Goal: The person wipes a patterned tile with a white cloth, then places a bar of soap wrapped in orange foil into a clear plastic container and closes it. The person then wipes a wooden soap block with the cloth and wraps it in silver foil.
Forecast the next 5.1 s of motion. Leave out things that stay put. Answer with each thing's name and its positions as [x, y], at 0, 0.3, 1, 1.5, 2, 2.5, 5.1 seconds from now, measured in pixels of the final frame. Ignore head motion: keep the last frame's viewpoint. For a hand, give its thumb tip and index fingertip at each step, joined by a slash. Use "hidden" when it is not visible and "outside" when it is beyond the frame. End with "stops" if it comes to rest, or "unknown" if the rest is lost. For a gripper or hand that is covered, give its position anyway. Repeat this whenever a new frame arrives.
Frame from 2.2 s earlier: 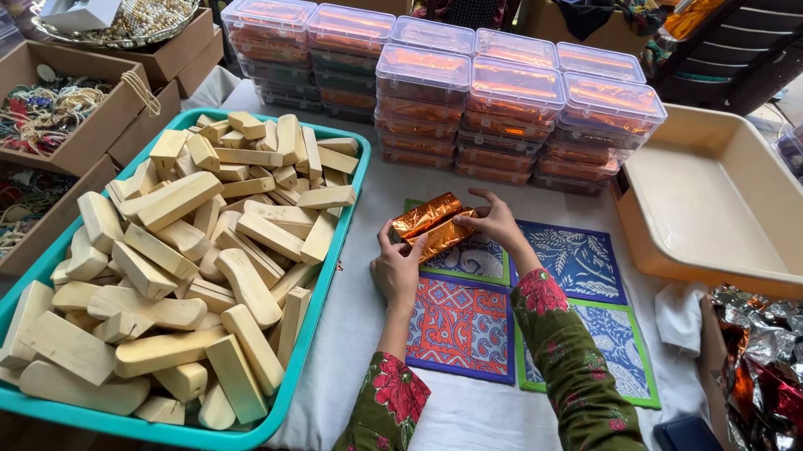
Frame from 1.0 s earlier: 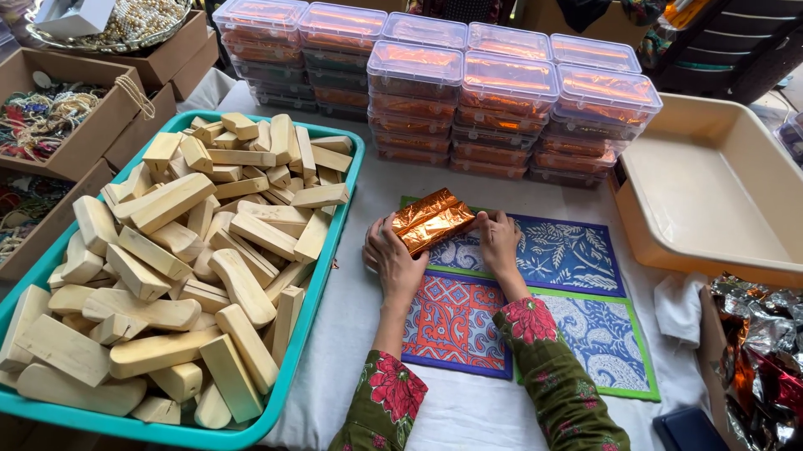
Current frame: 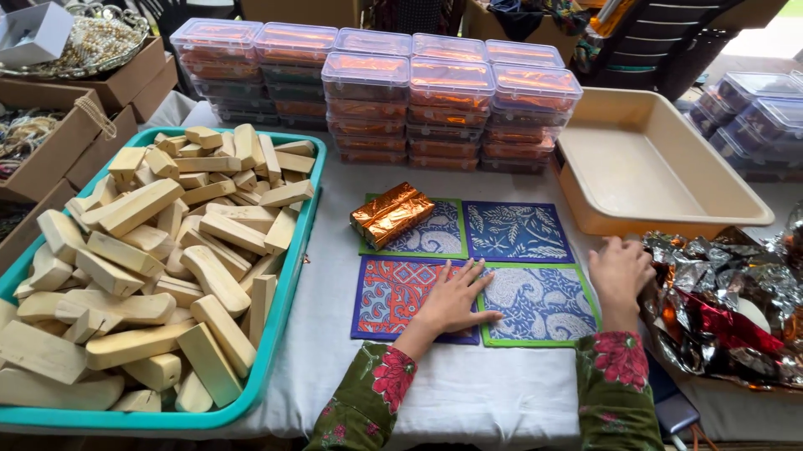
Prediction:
white cloth: [591, 249] [579, 243] [549, 229] [470, 266] [456, 261] [452, 244] [461, 259]
left hand: [501, 319]/[492, 270] [500, 319]/[492, 270] [501, 305]/[484, 252] [466, 258]/[449, 248] [429, 238]/[438, 240] [440, 246]/[437, 224] [480, 286]/[473, 256]
right hand: [586, 253]/[604, 241] [588, 250]/[594, 245] [566, 241]/[557, 226] [513, 238]/[511, 228] [517, 235]/[493, 221] [466, 257]/[468, 238] unknown

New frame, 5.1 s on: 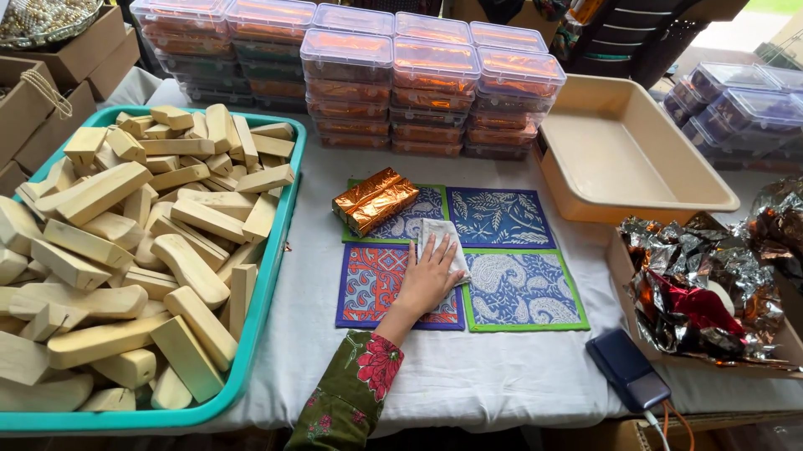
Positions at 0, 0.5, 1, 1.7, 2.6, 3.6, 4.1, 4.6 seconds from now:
white cloth: [443, 247] [445, 246] [445, 242] [425, 233] [508, 230] [485, 199] [517, 198] [521, 216]
clear plastic container with hinged lid: hidden hidden [714, 225] [463, 263] [466, 257] [485, 253] [486, 236] [454, 254]
left hand: [462, 273]/[455, 243] [475, 285]/[463, 247] [471, 267]/[462, 258] [399, 216]/[407, 219] [435, 267]/[435, 254] [380, 209]/[383, 214] [430, 229]/[412, 224] [411, 247]/[411, 225]

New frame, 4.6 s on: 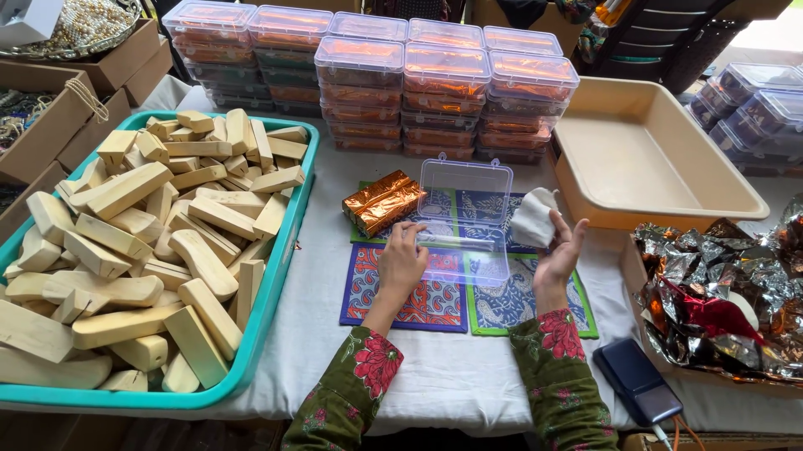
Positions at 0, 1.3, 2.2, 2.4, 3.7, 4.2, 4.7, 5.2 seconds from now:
white cloth: [533, 218] [463, 255] [454, 252] [443, 248] [444, 264] [449, 257] [455, 250] [457, 269]
right hand: [586, 225]/[552, 210] [493, 239]/[490, 230] [466, 262]/[461, 246] [447, 258]/[445, 240] [456, 266]/[450, 269] [439, 264]/[432, 262] [465, 257]/[458, 248] [469, 269]/[466, 265]

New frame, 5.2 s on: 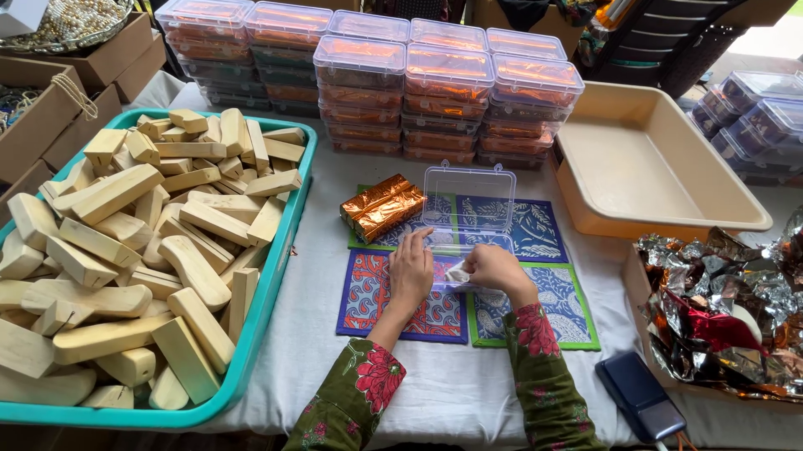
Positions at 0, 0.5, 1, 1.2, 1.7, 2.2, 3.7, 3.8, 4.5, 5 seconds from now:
orange foil-wrapped bar: [390, 212] [390, 212] [390, 212] [390, 212] [390, 212] [390, 212] [390, 212] [390, 212] [395, 208] [408, 204]
white cloth: [459, 274] [440, 266] [470, 265] [449, 271] [452, 260] [457, 273] [565, 236] [577, 247] stops
left hand: [427, 248]/[427, 229] [428, 247]/[429, 230] [428, 248]/[430, 233] [429, 248]/[429, 232] [429, 249]/[422, 231] [431, 250]/[423, 233] [428, 246]/[419, 233] [433, 245]/[422, 228] [402, 222]/[394, 206] [417, 213]/[385, 205]
right hand: [471, 275]/[468, 271] [440, 261]/[431, 257] [471, 259]/[479, 257] [451, 269]/[461, 270] [459, 258]/[457, 251] [466, 274]/[461, 271] [550, 223]/[554, 210] [527, 222]/[535, 207] [472, 232]/[475, 215] [468, 229]/[469, 214]

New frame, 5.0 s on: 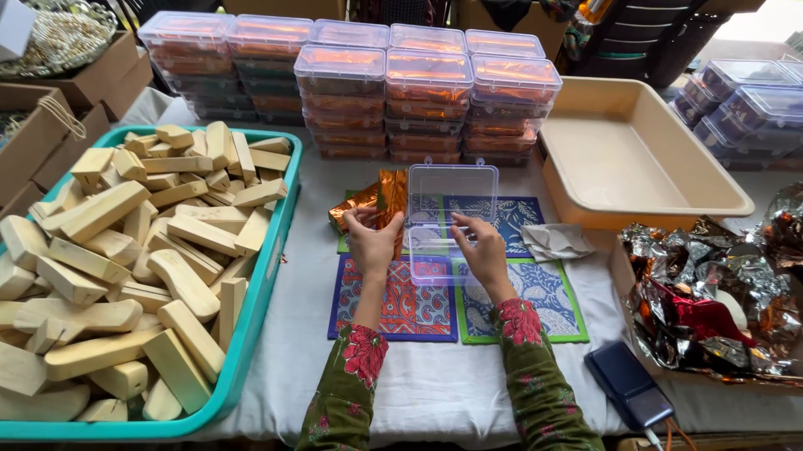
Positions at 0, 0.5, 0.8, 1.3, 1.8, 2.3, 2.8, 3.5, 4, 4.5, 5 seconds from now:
orange foil-wrapped bar: [391, 210] [444, 232] [444, 226] [449, 226] [456, 257] [453, 267] stops
orange foil-wrapped bar: [354, 207] [354, 207] [354, 207] [354, 207] [354, 207] [354, 207] [354, 207] [371, 203] [443, 204] [446, 212] [466, 243]
left hand: [401, 219]/[369, 213] [442, 237]/[419, 221] [442, 233]/[420, 217] [438, 232]/[428, 217] [439, 255]/[426, 241] [436, 267]/[422, 243] [439, 253]/[435, 250] [374, 220]/[356, 203] [451, 222]/[437, 202] [454, 235]/[453, 215] [444, 241]/[440, 214]
right hand: [452, 232]/[453, 217] [465, 224]/[453, 218] [476, 220]/[453, 213] [473, 229]/[466, 213] [471, 248]/[464, 239] [466, 259]/[464, 255] [465, 259]/[464, 257] [464, 256]/[462, 251] [477, 216]/[470, 206] [473, 222]/[462, 220] [497, 226]/[489, 225]

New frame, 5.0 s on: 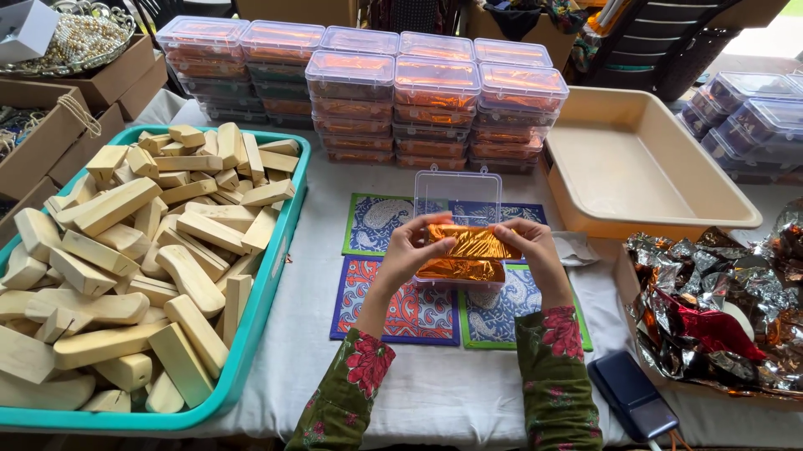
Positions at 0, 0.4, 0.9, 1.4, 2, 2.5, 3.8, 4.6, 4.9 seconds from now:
left hand: [448, 240]/[445, 213] [440, 253]/[443, 236] [438, 246]/[438, 228] [435, 244]/[428, 235] [433, 243]/[432, 237] [444, 265]/[432, 238] [435, 264]/[422, 241] [415, 230]/[407, 226] [423, 245]/[409, 226]
right hand: [502, 227]/[494, 226] [483, 241]/[480, 240] [478, 237]/[476, 230] [476, 237]/[479, 234] [482, 239]/[483, 234] [501, 229]/[511, 209] [489, 264]/[488, 234] [503, 256]/[491, 238] [509, 256]/[491, 238]

